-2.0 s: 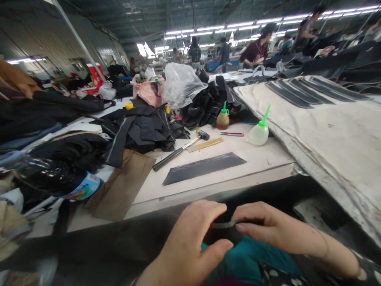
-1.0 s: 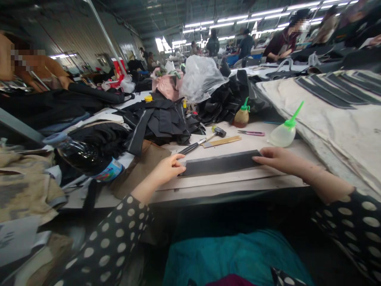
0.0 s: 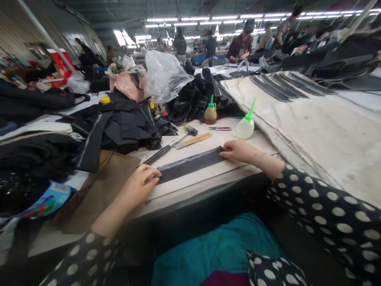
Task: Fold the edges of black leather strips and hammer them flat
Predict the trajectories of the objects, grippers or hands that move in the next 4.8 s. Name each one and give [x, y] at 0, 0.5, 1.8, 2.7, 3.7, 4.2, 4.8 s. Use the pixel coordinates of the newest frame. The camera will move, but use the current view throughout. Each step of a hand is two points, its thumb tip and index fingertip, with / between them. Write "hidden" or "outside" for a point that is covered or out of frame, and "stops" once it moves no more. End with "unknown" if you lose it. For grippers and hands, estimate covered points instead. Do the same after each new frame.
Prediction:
left hand: [159, 178]/[161, 177] [159, 178]/[160, 177] [221, 156]/[222, 153] stops
right hand: [221, 153]/[229, 155] [221, 154]/[226, 156] [232, 152]/[229, 152] [229, 154]/[225, 151] [225, 149]/[224, 151] [224, 148]/[223, 150] [228, 154]/[225, 153]

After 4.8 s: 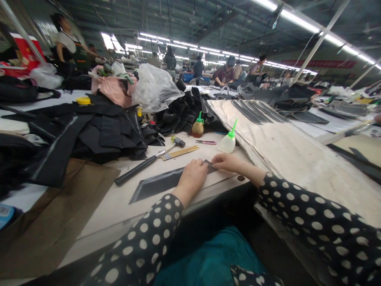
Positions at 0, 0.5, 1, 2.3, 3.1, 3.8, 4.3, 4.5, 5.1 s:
narrow black leather strip: [175, 180] [174, 180] [174, 180] [171, 180] [178, 171] [169, 176] [180, 175] stops
wide black leather strip with glued edges: [174, 174] [173, 174] [173, 174] [171, 175] [177, 166] [170, 170] [180, 170] stops
left hand: [208, 170]/[207, 168] [207, 170]/[205, 167] [207, 169]/[209, 166] [206, 168]/[205, 161] [205, 161]/[207, 157] [201, 163]/[203, 159] [210, 163]/[211, 160] [212, 163]/[213, 159] [212, 164]/[211, 163]
right hand: [215, 167]/[212, 166] [215, 169]/[210, 169] [216, 170]/[210, 169] [220, 166]/[215, 167] [215, 163]/[218, 165] [215, 165]/[225, 168] [220, 159]/[216, 160] stops

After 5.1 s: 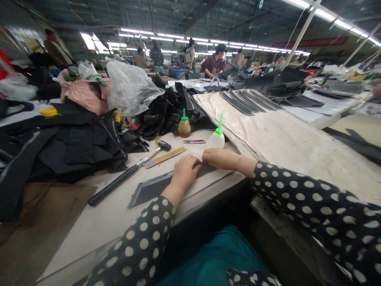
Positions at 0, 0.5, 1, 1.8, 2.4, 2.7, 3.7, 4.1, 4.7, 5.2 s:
narrow black leather strip: [167, 183] [163, 183] [187, 176] [178, 180] [171, 182] [167, 185] [154, 191] [158, 188] [199, 203] [198, 225]
wide black leather strip with glued edges: [167, 176] [164, 176] [189, 170] [178, 173] [170, 176] [164, 180] [152, 185] [157, 182] [201, 199] [203, 220]
left hand: [201, 166]/[200, 165] [194, 169]/[196, 167] [186, 171]/[190, 169] [171, 176]/[178, 173] [157, 181]/[165, 176] [155, 182]/[164, 180] [143, 189]/[154, 186] [147, 193]/[147, 181] [157, 190]/[160, 173] [170, 180]/[171, 166]
right hand: [207, 161]/[205, 162] [207, 166]/[207, 167] [200, 168]/[192, 169] [190, 172]/[182, 172] [178, 177]/[179, 175] [177, 178]/[167, 180] [161, 187]/[160, 188] [163, 187]/[166, 178] [177, 206]/[182, 196] [185, 191]/[193, 192]

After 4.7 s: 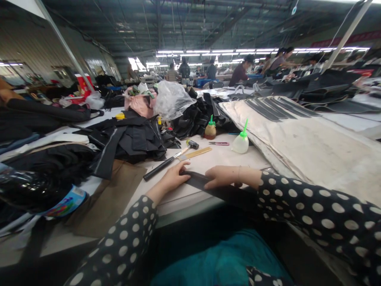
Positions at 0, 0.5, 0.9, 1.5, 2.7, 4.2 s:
narrow black leather strip: [223, 191] [222, 211] [220, 210] [221, 211] [223, 211] [223, 213]
wide black leather strip with glued edges: [225, 188] [226, 207] [225, 207] [226, 208] [228, 208] [228, 211]
left hand: [188, 177]/[190, 164] [198, 170]/[199, 160] [200, 170]/[198, 163] [190, 168]/[194, 169] [197, 171]/[202, 166] [198, 173]/[203, 170]
right hand: [206, 188]/[209, 184] [212, 178]/[218, 182] [201, 168]/[199, 167] [202, 168]/[199, 169] [209, 164]/[204, 163] [210, 172]/[205, 170]

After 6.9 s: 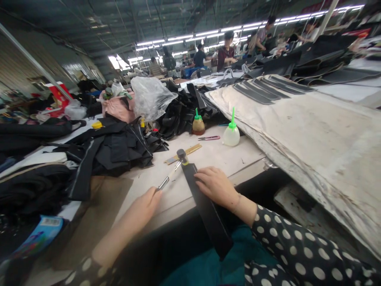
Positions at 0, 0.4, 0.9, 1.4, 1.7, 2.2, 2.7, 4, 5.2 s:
narrow black leather strip: [208, 209] [209, 210] [208, 208] [208, 209] [208, 208] [203, 196] [183, 188] [189, 183] [185, 180]
wide black leather strip with glued edges: [214, 207] [215, 208] [214, 207] [213, 208] [213, 205] [206, 190] [184, 182] [191, 178] [189, 177]
black-handled mallet hammer: [161, 186] [159, 187] [160, 179] [169, 189] [168, 190] [149, 188] hidden [154, 202] hidden
left hand: [160, 188]/[158, 196] [156, 191]/[153, 200] [162, 188]/[161, 197] [169, 193]/[166, 199] [170, 195]/[167, 201] [152, 192]/[154, 198] unknown
right hand: [198, 183]/[194, 177] [197, 183]/[194, 178] [199, 185]/[195, 178] [199, 186]/[196, 177] [225, 220]/[222, 215] [229, 237]/[233, 242] [213, 214]/[217, 220] [214, 213]/[216, 219] [210, 210]/[212, 216]

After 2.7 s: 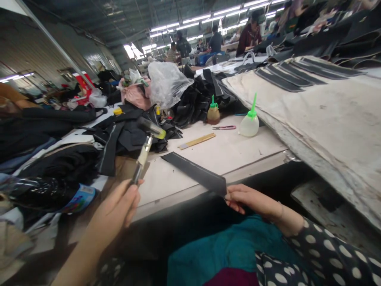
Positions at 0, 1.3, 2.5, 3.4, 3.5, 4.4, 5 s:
narrow black leather strip: [196, 172] [202, 168] [198, 165] [196, 160] [197, 160] [213, 186] [178, 158]
wide black leather strip with glued edges: [198, 168] [205, 164] [202, 163] [198, 155] [198, 155] [216, 181] [180, 153]
black-handled mallet hammer: hidden [170, 182] hidden [189, 192] [186, 183] [177, 147] [185, 137]
right hand: [225, 198]/[229, 205] [226, 198]/[227, 204] [222, 196]/[224, 201] [220, 184]/[221, 193] [220, 184]/[221, 194] [247, 222]/[252, 235] [247, 189]/[229, 188]

